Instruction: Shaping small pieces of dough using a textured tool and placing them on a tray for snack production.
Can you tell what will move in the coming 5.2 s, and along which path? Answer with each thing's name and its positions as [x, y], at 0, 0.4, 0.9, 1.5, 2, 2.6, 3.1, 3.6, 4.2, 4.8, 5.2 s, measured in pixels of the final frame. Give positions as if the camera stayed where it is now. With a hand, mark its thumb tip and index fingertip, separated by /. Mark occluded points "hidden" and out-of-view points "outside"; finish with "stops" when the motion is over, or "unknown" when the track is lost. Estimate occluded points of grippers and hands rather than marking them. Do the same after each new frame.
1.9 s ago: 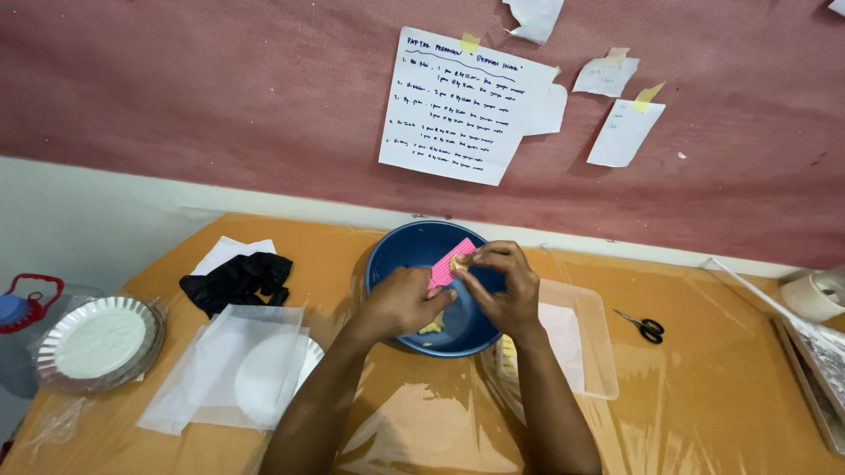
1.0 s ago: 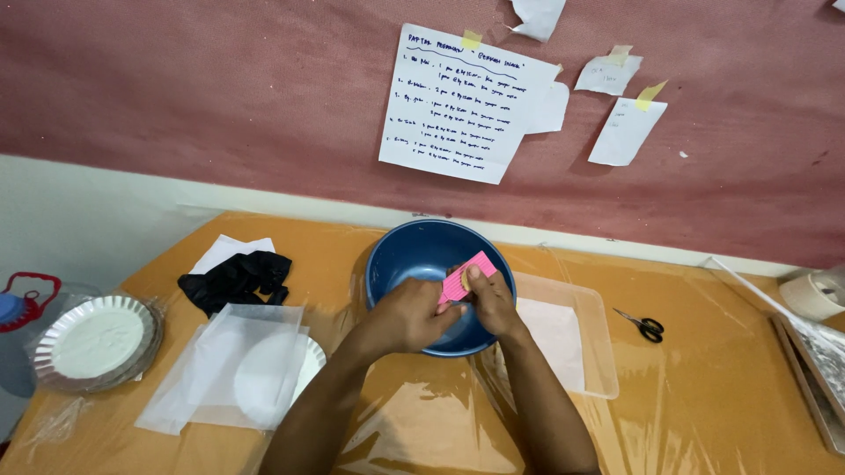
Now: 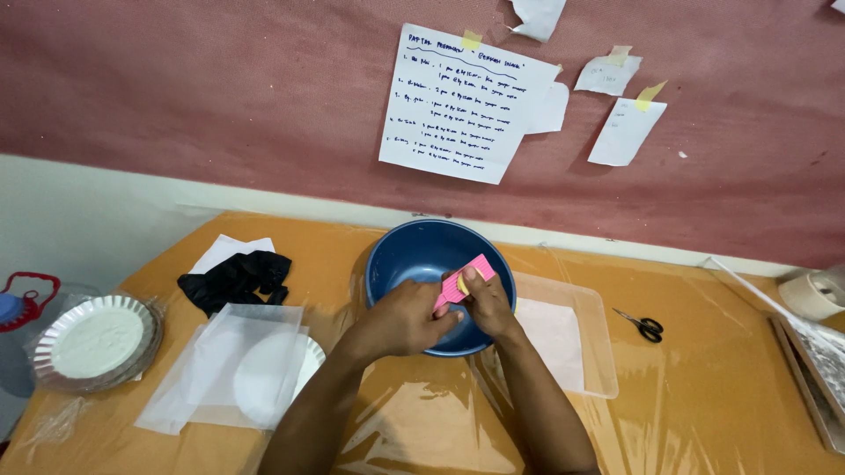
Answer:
pink ridged plastic paddle: [463, 281] [467, 276] [465, 276] [466, 273] [467, 273] [468, 274] [470, 277] [465, 274] [467, 261] stops
small yellow dough piece: [463, 284] [473, 275] [472, 272] [474, 269] [476, 269] [474, 270] [474, 274] [467, 274] [471, 259] stops
left hand: [457, 317]/[435, 325] [454, 302]/[443, 309] [455, 303]/[441, 317] [453, 302]/[442, 313] [454, 299]/[445, 307] [453, 299]/[440, 312] [454, 301]/[446, 314] [448, 302]/[441, 311] [456, 291]/[449, 273] [461, 292]/[456, 284] [458, 292]/[452, 290]
right hand: [465, 265]/[455, 295] [475, 257]/[460, 288] [467, 259]/[454, 293] [463, 265]/[456, 299] [466, 265]/[462, 299] [456, 266]/[461, 299] [453, 276]/[458, 299] [455, 283]/[455, 306] [452, 262]/[450, 254] [465, 260]/[462, 251] [464, 264]/[463, 242]

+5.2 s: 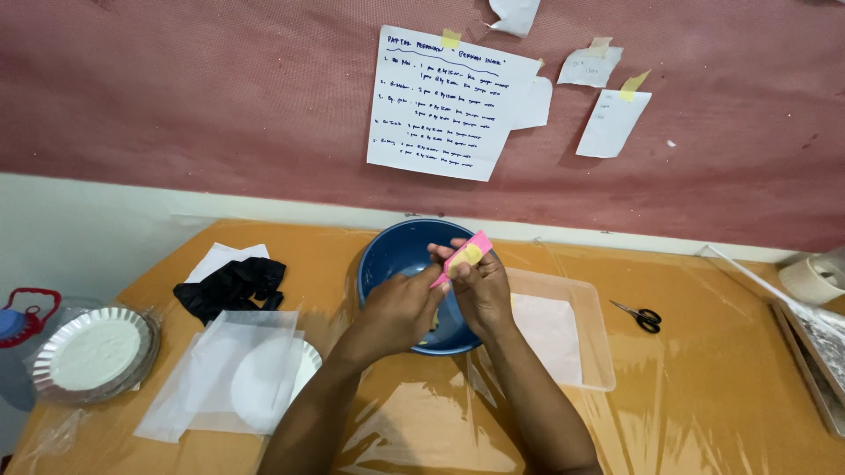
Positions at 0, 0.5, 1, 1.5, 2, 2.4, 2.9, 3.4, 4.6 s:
pink ridged plastic paddle: [462, 259] [465, 260] [464, 237] [428, 268] stops
small yellow dough piece: [466, 257] [468, 259] [464, 234] [427, 266] [426, 268] [422, 268] [421, 272] [429, 273] [422, 269]
left hand: [448, 290]/[443, 289] [445, 287]/[445, 291] [443, 290]/[430, 266] [441, 278]/[437, 243] [435, 267]/[429, 255] [440, 274]/[434, 247] [437, 272]/[431, 257] [425, 273]/[427, 242] [437, 265]/[434, 243]
right hand: [454, 263]/[453, 241] [461, 254]/[450, 248] [453, 255]/[448, 245] [432, 292]/[422, 286] [430, 296]/[420, 295] [429, 297]/[419, 294] [426, 302]/[416, 297] [432, 302]/[423, 304] [427, 296]/[417, 293]

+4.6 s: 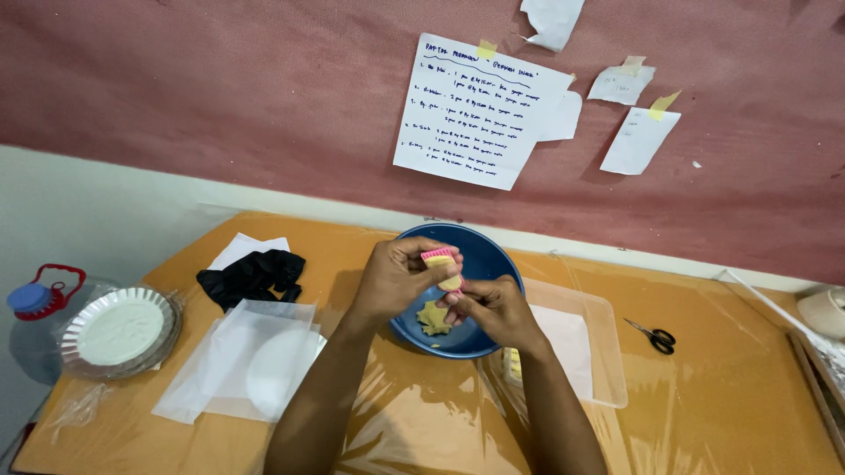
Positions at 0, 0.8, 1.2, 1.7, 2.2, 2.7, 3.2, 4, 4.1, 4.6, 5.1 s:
pink ridged plastic paddle: [446, 274] [447, 277] [446, 277] [450, 272] [449, 264] [443, 263] [446, 264] [446, 261] [446, 262] [447, 256] [449, 247]
small yellow dough piece: [445, 272] [446, 275] [445, 273] [448, 267] [445, 257] [436, 258] [438, 257] [439, 256] [438, 256] [440, 251] [444, 241]
left hand: [461, 268]/[459, 247] [458, 271]/[453, 250] [455, 261]/[451, 249] [441, 254]/[443, 251] [434, 242]/[436, 244] [450, 251]/[441, 271] [457, 257]/[453, 281] [469, 266]/[461, 279] [470, 270]/[465, 280] [467, 264]/[463, 270] [485, 276]/[396, 188]
right hand: [448, 299]/[438, 296] [450, 298]/[439, 292] [448, 301]/[439, 299] [452, 301]/[443, 302] [456, 296]/[448, 300] [467, 292]/[468, 315] [471, 296]/[469, 313] [474, 292]/[468, 309] [473, 291]/[465, 308] [473, 287]/[467, 305] [474, 281]/[465, 295]

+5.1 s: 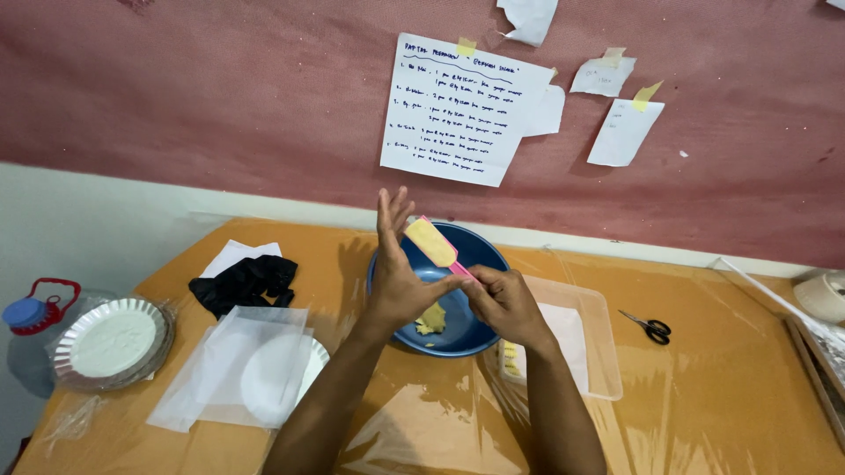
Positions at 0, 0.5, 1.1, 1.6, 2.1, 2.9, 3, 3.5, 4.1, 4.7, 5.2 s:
pink ridged plastic paddle: [436, 247] [432, 250] [430, 254] [427, 259] [439, 226] [444, 294] [444, 297] [438, 294] [428, 289] stops
small yellow dough piece: [430, 241] [424, 244] [422, 247] [417, 250] [434, 212] [458, 291] [459, 294] [457, 290] [453, 282] [458, 282] [533, 248]
left hand: [470, 275]/[378, 190] [452, 260]/[370, 183] [454, 269]/[369, 182] [425, 244]/[363, 179] [447, 248]/[464, 256] [417, 312]/[427, 301] [418, 313]/[432, 302] [410, 312]/[429, 294] [396, 307]/[419, 292] [399, 312]/[413, 301] [386, 311]/[406, 293]
right hand: [462, 280]/[453, 294] [457, 287]/[454, 301] [456, 289]/[451, 301] [454, 288]/[451, 305] [448, 274]/[441, 286] [433, 314]/[458, 236] [429, 316]/[458, 236] [436, 306]/[465, 234] [454, 292]/[479, 230] [452, 294]/[464, 252] [533, 252]/[533, 239]

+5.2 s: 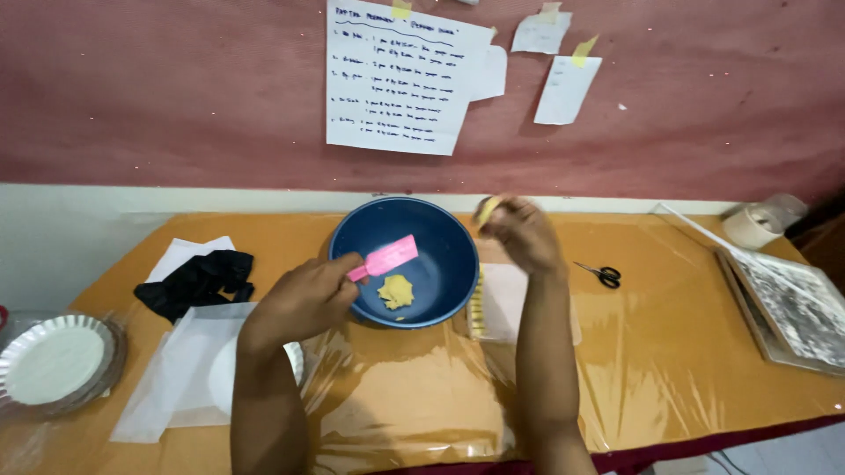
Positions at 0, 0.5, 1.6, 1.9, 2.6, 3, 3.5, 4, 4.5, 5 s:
pink ridged plastic paddle: [387, 259] [384, 249] [386, 261] [385, 254] [386, 205] [376, 199] [377, 195] [381, 194] [358, 185] [399, 209]
small yellow dough piece: [487, 210] [506, 256] hidden hidden [484, 264] stops
large yellow dough lump: [395, 292] [395, 292] [395, 292] [395, 292] [393, 292] [387, 281] [394, 238] [407, 236] [387, 230] [388, 288]
small yellow dough piece: hidden hidden hidden hidden hidden hidden hidden hidden [472, 204] [447, 216]
left hand: [348, 289]/[367, 269] [349, 279]/[359, 275] [343, 286]/[370, 269] [342, 281]/[365, 272] [401, 240]/[388, 240] [397, 238]/[379, 236] [404, 249]/[376, 235] [414, 243]/[382, 237] [394, 236]/[359, 228] [400, 235]/[390, 250]
right hand: [488, 213]/[487, 201] [506, 262]/[505, 250] [497, 268]/[495, 264] [500, 259]/[500, 250] [401, 291]/[406, 277] [403, 282]/[400, 265] [416, 250]/[415, 223] [425, 242]/[429, 227] [469, 202]/[479, 193] [449, 221]/[455, 207]

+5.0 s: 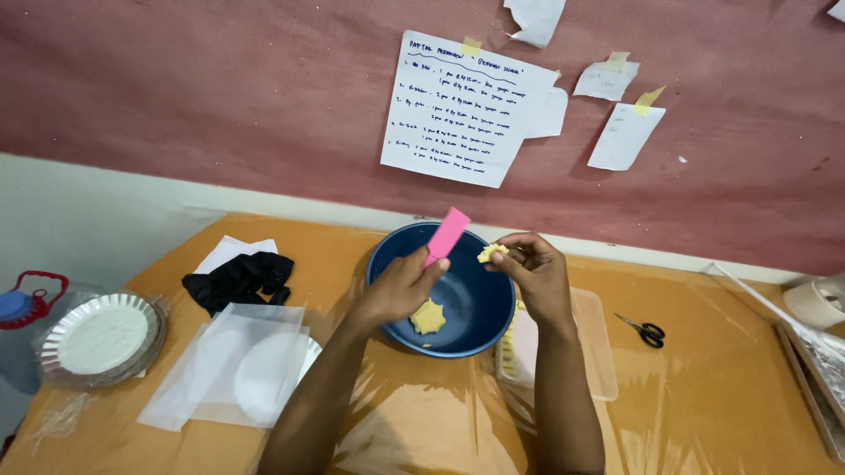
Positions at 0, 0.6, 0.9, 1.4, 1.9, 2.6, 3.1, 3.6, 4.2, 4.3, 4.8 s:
pink ridged plastic paddle: [445, 239] [466, 254] [461, 262] [466, 256] [420, 234] [405, 238] [364, 226] [379, 224] [417, 236] [427, 228] [458, 268]
small yellow dough piece: [491, 252] [469, 259] [469, 263] [475, 262] [461, 261] [454, 261] [422, 243] [430, 247] [474, 269] [482, 262] [466, 278]
left hand: [443, 264]/[431, 278] [454, 276]/[454, 289] [472, 279]/[452, 287] [461, 281]/[464, 277] [468, 271]/[426, 266] [456, 265]/[420, 265] [425, 245]/[386, 253] [434, 250]/[395, 255] [459, 263]/[425, 268] [434, 244]/[428, 269] [451, 283]/[442, 299]
right hand: [493, 257]/[500, 244] [474, 256]/[481, 252] [472, 262]/[482, 254] [483, 262]/[489, 256] [465, 262]/[469, 250] [467, 263]/[471, 256] [481, 260]/[486, 254] [455, 281]/[450, 264] [472, 276]/[473, 257] [481, 269]/[488, 249] [463, 283]/[464, 271]

